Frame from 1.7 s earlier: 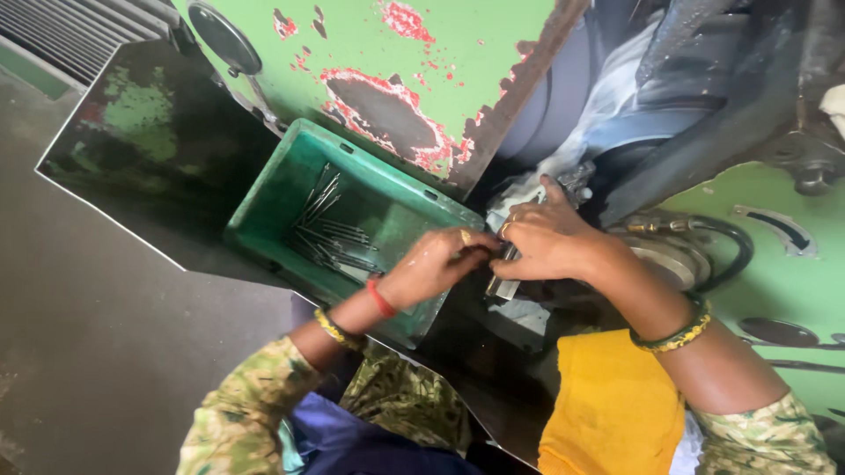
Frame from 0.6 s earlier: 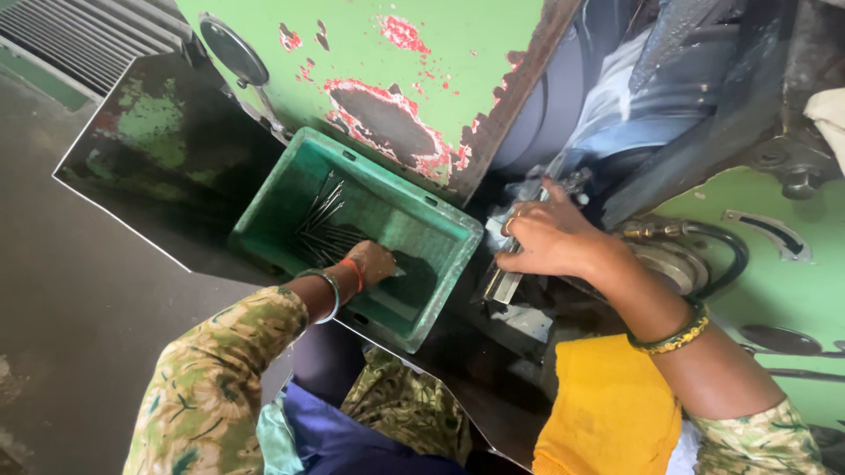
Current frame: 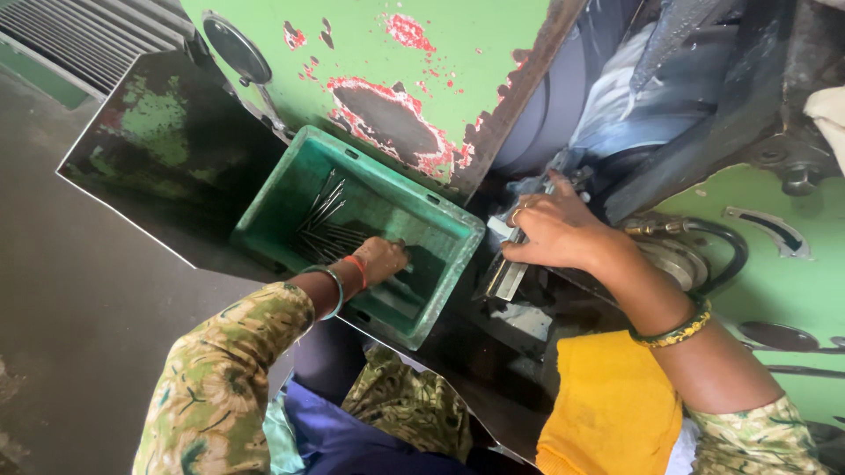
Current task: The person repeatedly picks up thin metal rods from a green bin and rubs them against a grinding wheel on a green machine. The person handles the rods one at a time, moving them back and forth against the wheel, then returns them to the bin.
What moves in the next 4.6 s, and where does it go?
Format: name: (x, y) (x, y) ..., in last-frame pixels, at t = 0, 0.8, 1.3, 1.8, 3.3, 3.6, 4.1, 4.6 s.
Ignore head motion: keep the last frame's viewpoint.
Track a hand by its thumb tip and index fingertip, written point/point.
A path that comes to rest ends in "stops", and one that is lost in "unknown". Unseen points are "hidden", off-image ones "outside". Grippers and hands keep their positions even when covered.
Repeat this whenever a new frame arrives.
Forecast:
thin metal rod: hidden (442, 268) (498, 278) (504, 267) (500, 272) (502, 268) hidden hidden
thin metal rod: hidden hidden hidden hidden hidden hidden (403, 218) (489, 276)
left hand: (393, 261)/(397, 258) (445, 239)/(455, 226) (511, 254)/(502, 248) (486, 287)/(488, 275) (383, 256)/(388, 253) (390, 258)/(395, 254) (414, 236)/(411, 224) (501, 255)/(498, 249)
right hand: (507, 253)/(516, 227) (514, 239)/(518, 224) (520, 231)/(529, 227) (522, 224)/(525, 221) (509, 255)/(519, 227) (508, 251)/(516, 224) (514, 242)/(520, 220) (517, 235)/(527, 228)

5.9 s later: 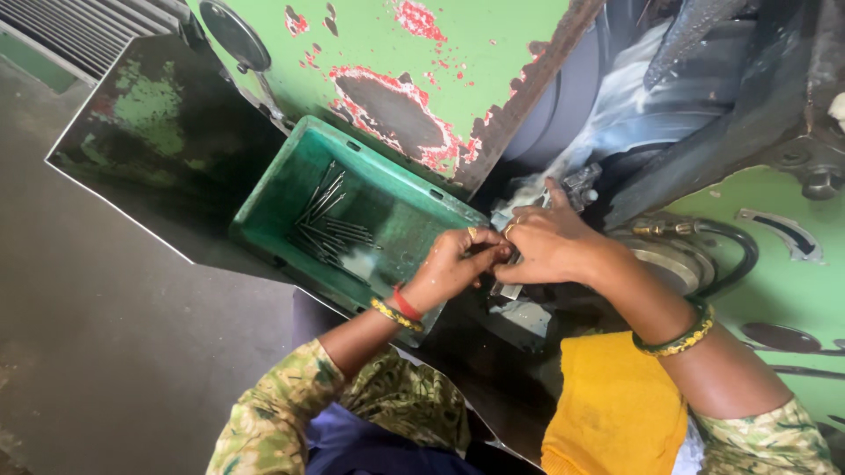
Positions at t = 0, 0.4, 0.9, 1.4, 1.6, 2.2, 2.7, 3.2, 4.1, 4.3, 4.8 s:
thin metal rod: hidden hidden hidden hidden hidden (460, 261) (501, 269) (510, 262) (492, 268) stops
left hand: (504, 250)/(510, 246) (388, 248)/(388, 240) (377, 260)/(377, 257) (378, 257)/(381, 256) (382, 252)/(382, 249) (450, 231)/(454, 227) (498, 273)/(499, 245) (495, 294)/(502, 276) (343, 247)/(345, 239) (335, 239)/(334, 237) (360, 239)/(366, 232)
right hand: (503, 278)/(521, 248) (509, 255)/(520, 227) (513, 251)/(528, 226) (517, 244)/(525, 221) (518, 238)/(526, 218) (521, 228)/(521, 216) (524, 218)/(527, 215) (529, 211)/(529, 212) (502, 257)/(525, 239) (502, 258)/(526, 240) (503, 252)/(519, 232)

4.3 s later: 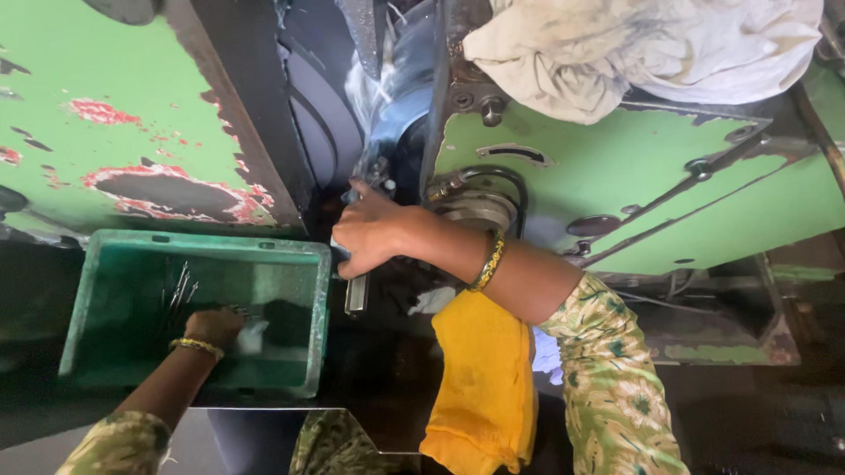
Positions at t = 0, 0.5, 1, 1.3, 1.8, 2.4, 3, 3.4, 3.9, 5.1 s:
thin metal rod: hidden hidden hidden (252, 266) (318, 280) (358, 283) (357, 265) (371, 268) (363, 275) hidden
left hand: (227, 325)/(227, 324) (249, 314)/(254, 304) (252, 300)/(257, 294) (255, 283)/(253, 256) (297, 274)/(297, 247) (343, 285)/(339, 263) (344, 280)/(346, 264) (266, 275)/(268, 270) (206, 260)/(212, 258) (335, 290)/(322, 265)
right hand: (349, 273)/(367, 246) (352, 266)/(362, 243) (354, 248)/(365, 231) (353, 241)/(362, 227) (352, 237)/(355, 230) (355, 233)/(345, 231) (369, 289)/(350, 251) (369, 260)/(368, 236) (360, 267)/(352, 241) (358, 248)/(358, 233)

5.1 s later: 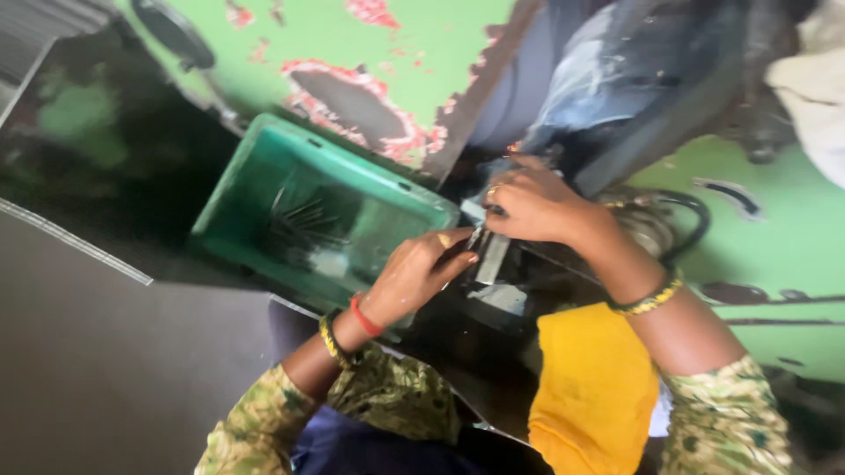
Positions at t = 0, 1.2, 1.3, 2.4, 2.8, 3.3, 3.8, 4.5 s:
thin metal rod: hidden hidden hidden hidden hidden hidden (422, 238) (459, 236)
left hand: (477, 257)/(473, 227) (467, 269)/(472, 249) (464, 266)/(467, 249) (302, 204)/(298, 207) (313, 208)/(313, 208) (332, 219)/(332, 208) (418, 237)/(431, 226) (439, 258)/(448, 228)
right hand: (491, 222)/(491, 207) (489, 202)/(491, 200) (489, 214)/(490, 208) (477, 243)/(489, 222) (470, 231)/(487, 213) (465, 219)/(480, 200) (471, 205)/(473, 190) (476, 186)/(466, 183)

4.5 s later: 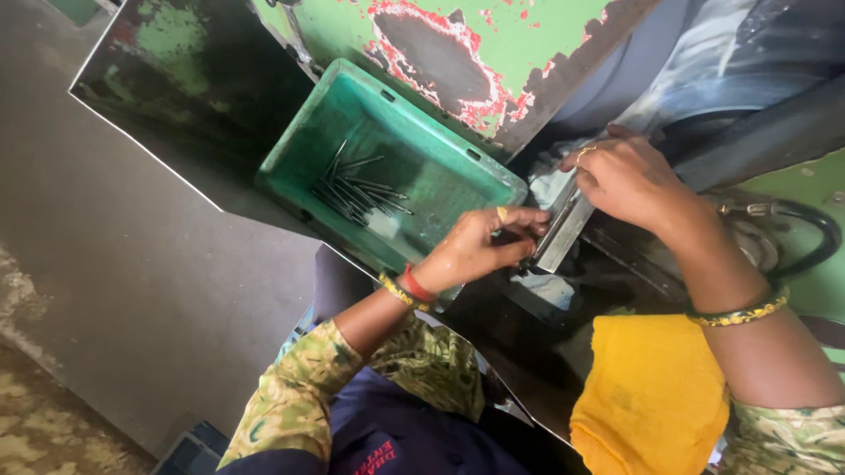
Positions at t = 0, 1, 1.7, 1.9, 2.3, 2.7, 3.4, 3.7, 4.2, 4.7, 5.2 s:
thin metal rod: hidden hidden hidden (452, 194) (531, 226) (545, 232) (544, 234) (549, 229) (553, 229) (564, 204) hidden
left hand: (533, 248)/(547, 217) (385, 144)/(384, 148) (413, 175)/(406, 159) (459, 215)/(453, 197) (536, 221)/(529, 217) (542, 226)/(542, 226) (532, 250)/(530, 234) (480, 178)/(487, 167) (389, 174)/(391, 166) (409, 153)/(407, 154) (430, 182)/(424, 182)
right hand: (581, 173)/(568, 167) (551, 221)/(564, 186) (557, 211)/(565, 177) (561, 206)/(566, 177) (565, 198)/(569, 175) (575, 185)/(571, 174) (552, 208)/(553, 177) (548, 228)/(559, 187) (569, 213)/(577, 180) (579, 173)/(586, 146) (569, 184)/(572, 167)

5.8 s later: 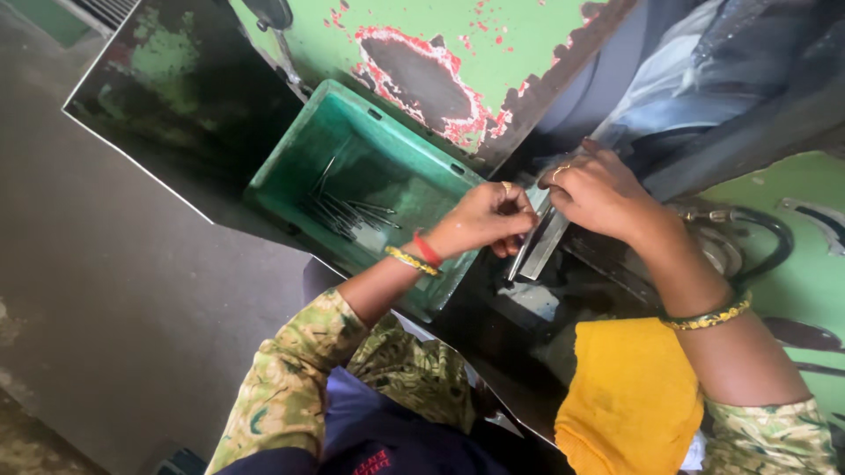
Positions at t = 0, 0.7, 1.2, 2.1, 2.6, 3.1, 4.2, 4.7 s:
thin metal rod: hidden hidden hidden hidden (426, 185) (521, 244) (518, 252) (520, 252)
left hand: (535, 222)/(530, 224) (519, 251)/(521, 241) (435, 226)/(435, 217) (394, 213)/(393, 207) (432, 195)/(424, 188) (543, 237)/(534, 213) (516, 250)/(517, 238) (399, 222)/(397, 221)
right hand: (555, 194)/(548, 185) (529, 237)/(531, 201) (531, 242)/(540, 209) (536, 231)/(540, 192) (540, 219)/(544, 194) (545, 207)/(547, 190) (521, 256)/(517, 223) (527, 242)/(536, 217)

